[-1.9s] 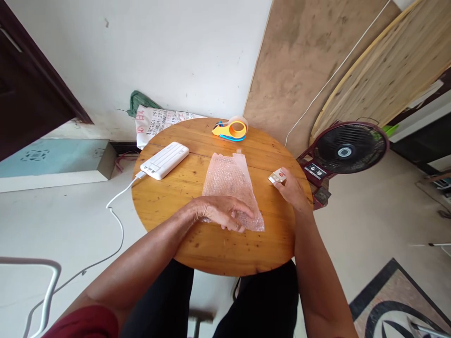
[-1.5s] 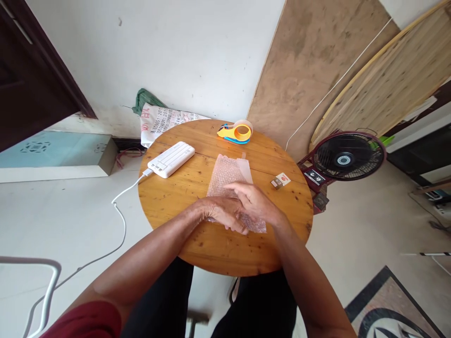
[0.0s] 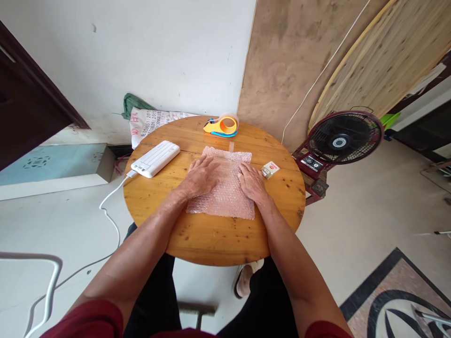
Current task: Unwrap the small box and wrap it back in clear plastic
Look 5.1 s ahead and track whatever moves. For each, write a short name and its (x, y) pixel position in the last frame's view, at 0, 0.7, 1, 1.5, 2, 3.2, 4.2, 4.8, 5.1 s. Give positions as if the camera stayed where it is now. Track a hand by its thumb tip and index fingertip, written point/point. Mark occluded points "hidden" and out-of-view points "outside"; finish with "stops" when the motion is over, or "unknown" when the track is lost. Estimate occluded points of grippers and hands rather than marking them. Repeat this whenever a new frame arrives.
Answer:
small white and red box: (270, 170) (270, 170) (270, 170) (270, 170) (270, 170) (270, 170) (268, 173) (197, 175) (234, 168)
left hand: (218, 181)/(218, 166) (214, 184)/(223, 172) (218, 186)/(220, 187) (219, 184)/(220, 186) (226, 198)/(229, 186) (230, 216)/(239, 191) (230, 215)/(237, 194) (233, 212)/(238, 189) (225, 199)/(234, 191)
right hand: (240, 174)/(238, 165) (246, 175)/(240, 165) (245, 175)/(240, 165) (243, 173)/(240, 164) (244, 172)/(240, 164) (244, 174)/(238, 170) (268, 173)/(271, 167) (197, 175)/(195, 168) (235, 164)/(234, 163)

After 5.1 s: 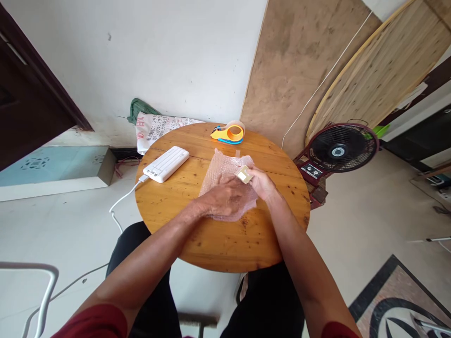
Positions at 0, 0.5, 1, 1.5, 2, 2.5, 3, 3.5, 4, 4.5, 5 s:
small white and red box: (245, 175) (237, 183) stops
pinkish clear bubble wrap sheet: (228, 185) (228, 192) (225, 191) (227, 192) (226, 192) (227, 192) (231, 188) (240, 181) (237, 175) (236, 177) (237, 181)
left hand: (236, 205)/(244, 197) (222, 190)/(224, 188) (220, 187)/(222, 188) (219, 186)/(222, 187) (220, 186)/(222, 187) (220, 186)/(223, 185) (220, 223)/(226, 207) (234, 188)/(232, 190) (236, 181)/(231, 181) (239, 182)/(231, 180) (240, 187)/(231, 182)
right hand: (246, 171)/(244, 170) (236, 193)/(232, 175) (236, 192)/(235, 181) (238, 193)/(234, 178) (238, 193)/(233, 178) (240, 191)/(236, 175) (248, 179)/(242, 179) unknown

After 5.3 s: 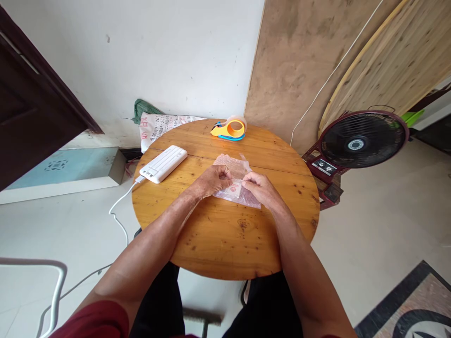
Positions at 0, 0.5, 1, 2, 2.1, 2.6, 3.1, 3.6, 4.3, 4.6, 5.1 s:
pinkish clear bubble wrap sheet: (235, 181) (235, 181) (234, 179) (228, 180) (228, 180) (228, 180) (229, 177) (234, 174) (236, 172) (235, 172) (239, 171)
left hand: (232, 185)/(229, 181) (232, 184)/(229, 181) (233, 183)/(232, 177) (216, 183)/(219, 180) (215, 183)/(217, 181) (217, 180)/(208, 175) (211, 187)/(205, 188) (221, 181)/(218, 182) (222, 188)/(219, 188) (224, 181)/(223, 181) (230, 187)/(235, 190)
right hand: (243, 183)/(244, 186) (245, 182)/(245, 186) (238, 184)/(234, 187) (232, 193)/(232, 190) (232, 193)/(233, 190) (232, 192)/(233, 190) (233, 192)/(229, 187) (235, 191)/(225, 188) (235, 191)/(226, 189) (235, 191)/(227, 189) (233, 192)/(230, 175)

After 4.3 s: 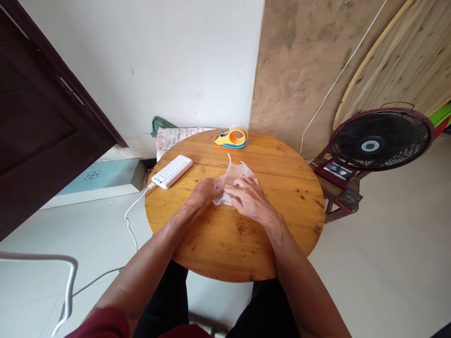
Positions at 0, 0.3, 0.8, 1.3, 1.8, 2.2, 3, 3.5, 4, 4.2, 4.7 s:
pinkish clear bubble wrap sheet: (234, 178) (233, 178) (236, 177) (238, 178) (241, 186) (239, 183) (237, 180) (230, 179) stops
left hand: (222, 193)/(219, 193) (223, 187)/(221, 187) (227, 192)/(232, 195) (231, 196)/(235, 198) (231, 197)/(239, 195) (231, 199)/(239, 197) (232, 199)/(240, 197) (230, 196)/(229, 190) (233, 197)/(232, 183) (234, 198)/(234, 182) (230, 198)/(235, 180)
right hand: (232, 196)/(225, 194) (233, 196)/(226, 194) (231, 197)/(228, 181) (235, 199)/(230, 182) (251, 191)/(251, 183) (247, 193)/(250, 194) (238, 185)/(249, 171) (239, 195)/(247, 172) (237, 205)/(233, 176) (236, 200)/(226, 175) (237, 189)/(225, 170)

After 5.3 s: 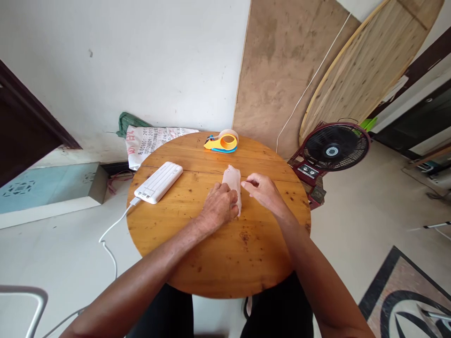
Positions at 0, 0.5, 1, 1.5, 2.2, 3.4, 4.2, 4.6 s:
left hand: (232, 207)/(234, 205) (231, 207)/(234, 203) (233, 207)/(241, 198) (233, 208)/(241, 199) (232, 207)/(240, 199) (233, 206)/(238, 199) (230, 200)/(234, 192) (231, 199)/(226, 192)
right hand: (244, 183)/(245, 185) (234, 187)/(231, 186) (243, 178)/(239, 178) (237, 169)/(228, 163) (240, 163)/(239, 161) (231, 175)/(235, 176) (234, 178)/(234, 180) (236, 188)/(233, 191)

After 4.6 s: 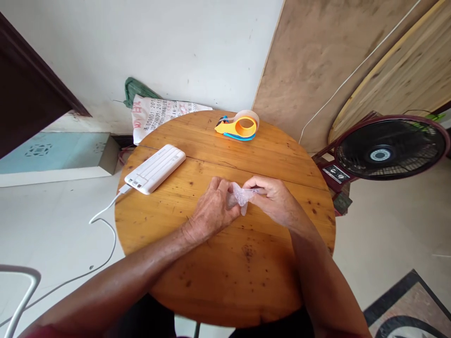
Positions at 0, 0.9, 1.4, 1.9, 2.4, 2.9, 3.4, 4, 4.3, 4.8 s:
pinkish clear bubble wrap sheet: (240, 196) (235, 204) (236, 211) (236, 203) (232, 195) (235, 197) (233, 193) (236, 199) stops
left hand: (238, 204)/(233, 193) (231, 209)/(235, 201) (234, 217)/(247, 194) (241, 210)/(247, 195) (239, 195)/(238, 196) (244, 207)/(252, 188) (239, 193)/(244, 179) (245, 204)/(246, 188) (247, 205)/(246, 188) (242, 188)/(240, 185)
right hand: (246, 194)/(243, 197) (239, 207)/(234, 219) (243, 215)/(231, 220) (246, 203)/(239, 211) (232, 209)/(232, 193) (239, 203)/(236, 180) (247, 182)/(246, 165) (248, 182)/(248, 174) (248, 182)/(243, 182) (243, 186)/(232, 186)

